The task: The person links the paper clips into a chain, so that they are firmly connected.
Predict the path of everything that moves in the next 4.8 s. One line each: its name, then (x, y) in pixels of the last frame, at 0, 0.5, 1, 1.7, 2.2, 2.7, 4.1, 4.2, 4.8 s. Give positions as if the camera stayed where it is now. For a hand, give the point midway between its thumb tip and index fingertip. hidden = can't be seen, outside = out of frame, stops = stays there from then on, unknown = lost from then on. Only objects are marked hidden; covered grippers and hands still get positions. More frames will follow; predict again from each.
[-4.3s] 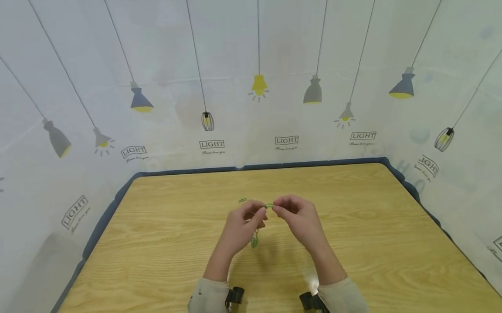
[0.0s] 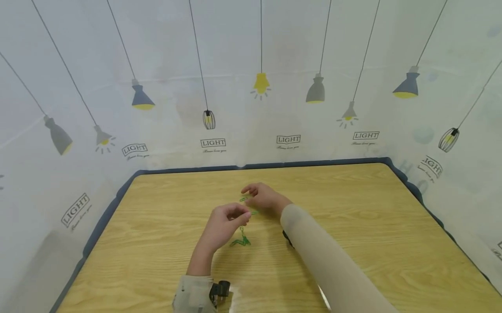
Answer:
green paper clip chain: (243, 237) (244, 238) (243, 238) (243, 238) (244, 238) (248, 238) (261, 236) stops
single green paper clip: (244, 198) (244, 200) (245, 202) (250, 206) (258, 213) (270, 214) (281, 213) stops
left hand: (251, 212) (251, 212) (251, 212) (251, 211) (254, 212) (260, 212) (272, 213) (271, 213) (268, 210)
right hand: (244, 195) (244, 198) (247, 200) (252, 202) (259, 209) (270, 202) (283, 208) stops

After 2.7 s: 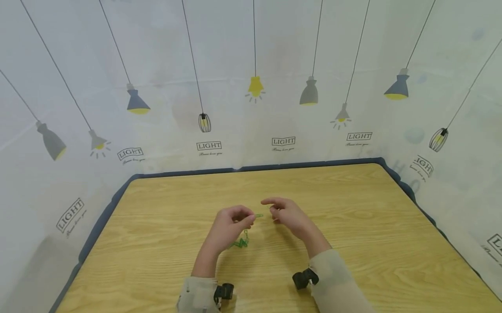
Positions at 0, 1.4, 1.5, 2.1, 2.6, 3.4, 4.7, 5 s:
green paper clip chain: (244, 240) (257, 237) stops
single green paper clip: (265, 215) (276, 214) (277, 213) (276, 211) (276, 209) (270, 209) stops
left hand: (256, 214) (267, 214) (267, 214) (264, 211) stops
right hand: (266, 203) (278, 209) (279, 208) (278, 208) (278, 205) (271, 205) stops

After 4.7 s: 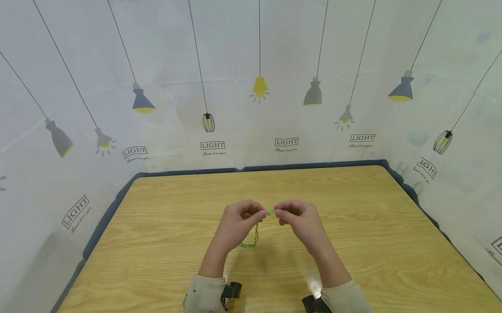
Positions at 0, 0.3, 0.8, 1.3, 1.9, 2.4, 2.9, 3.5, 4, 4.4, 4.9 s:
green paper clip chain: (256, 235) (257, 235) (257, 235) (255, 235) (246, 229) (261, 210) (263, 208) (265, 207) stops
single green paper clip: (274, 211) (274, 211) (275, 215) (277, 211) (281, 209) (287, 211) (298, 206) (303, 206) (304, 205) (306, 204) (307, 202)
left hand: (266, 209) (266, 209) (266, 208) (265, 208) (260, 206) (256, 206) (252, 205) (246, 204) (242, 205) (235, 203) (225, 200)
right hand: (274, 207) (276, 208) (277, 208) (278, 211) (283, 209) (289, 210) (299, 206) (304, 205) (305, 205) (307, 203) (307, 201)

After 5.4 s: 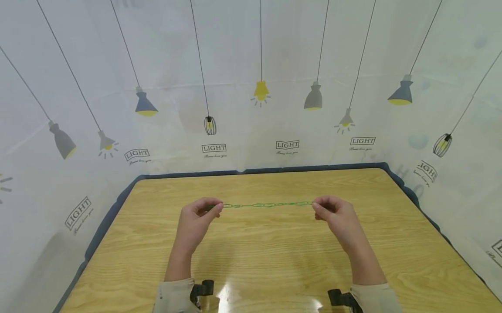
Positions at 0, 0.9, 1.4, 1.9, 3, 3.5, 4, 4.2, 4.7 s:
green paper clip chain: (267, 205) (272, 205) (272, 206) (271, 215) (272, 219) (269, 222) (272, 232) (271, 226) (271, 224)
left hand: (225, 202) (226, 203) (224, 201) (228, 200) (233, 200) (234, 201) stops

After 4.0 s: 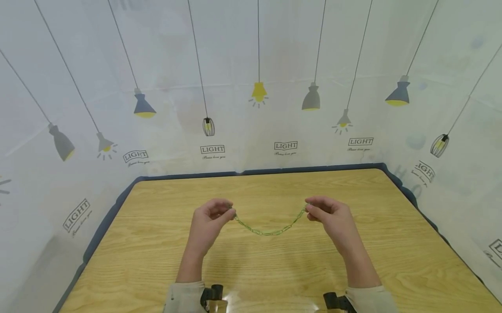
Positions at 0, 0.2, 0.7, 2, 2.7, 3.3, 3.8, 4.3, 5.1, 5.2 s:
single green paper clip: (304, 210) (303, 209) (302, 211) (299, 212) (299, 211) (295, 210) (290, 208) (282, 208) (269, 212) (270, 211)
left hand: (236, 206) (237, 206) (236, 203) (239, 204) (238, 204) (244, 205) (250, 205) (257, 206) (267, 209) (268, 210)
right hand: (304, 201) (302, 201) (301, 202) (298, 203) (298, 203) (294, 202) (289, 200) (282, 200) (272, 202) (272, 202)

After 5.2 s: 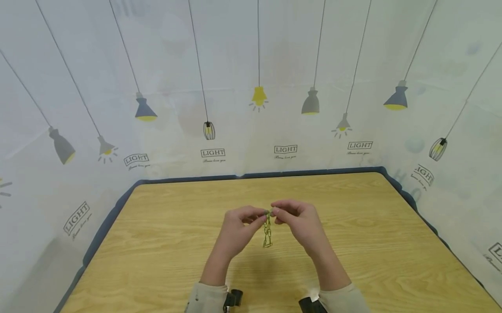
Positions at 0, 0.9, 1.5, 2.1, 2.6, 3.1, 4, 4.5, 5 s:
green paper clip chain: (267, 235) (268, 234) (269, 236) (270, 243) (268, 240) (268, 229) (270, 246) (272, 236) (271, 243)
left hand: (268, 212) (269, 213) (270, 212) (267, 211) (264, 207) (258, 206) (270, 221) (266, 224) (263, 225)
right hand: (272, 205) (271, 205) (267, 207) (269, 210) (276, 211) (276, 217) (268, 224) (275, 220) (276, 224)

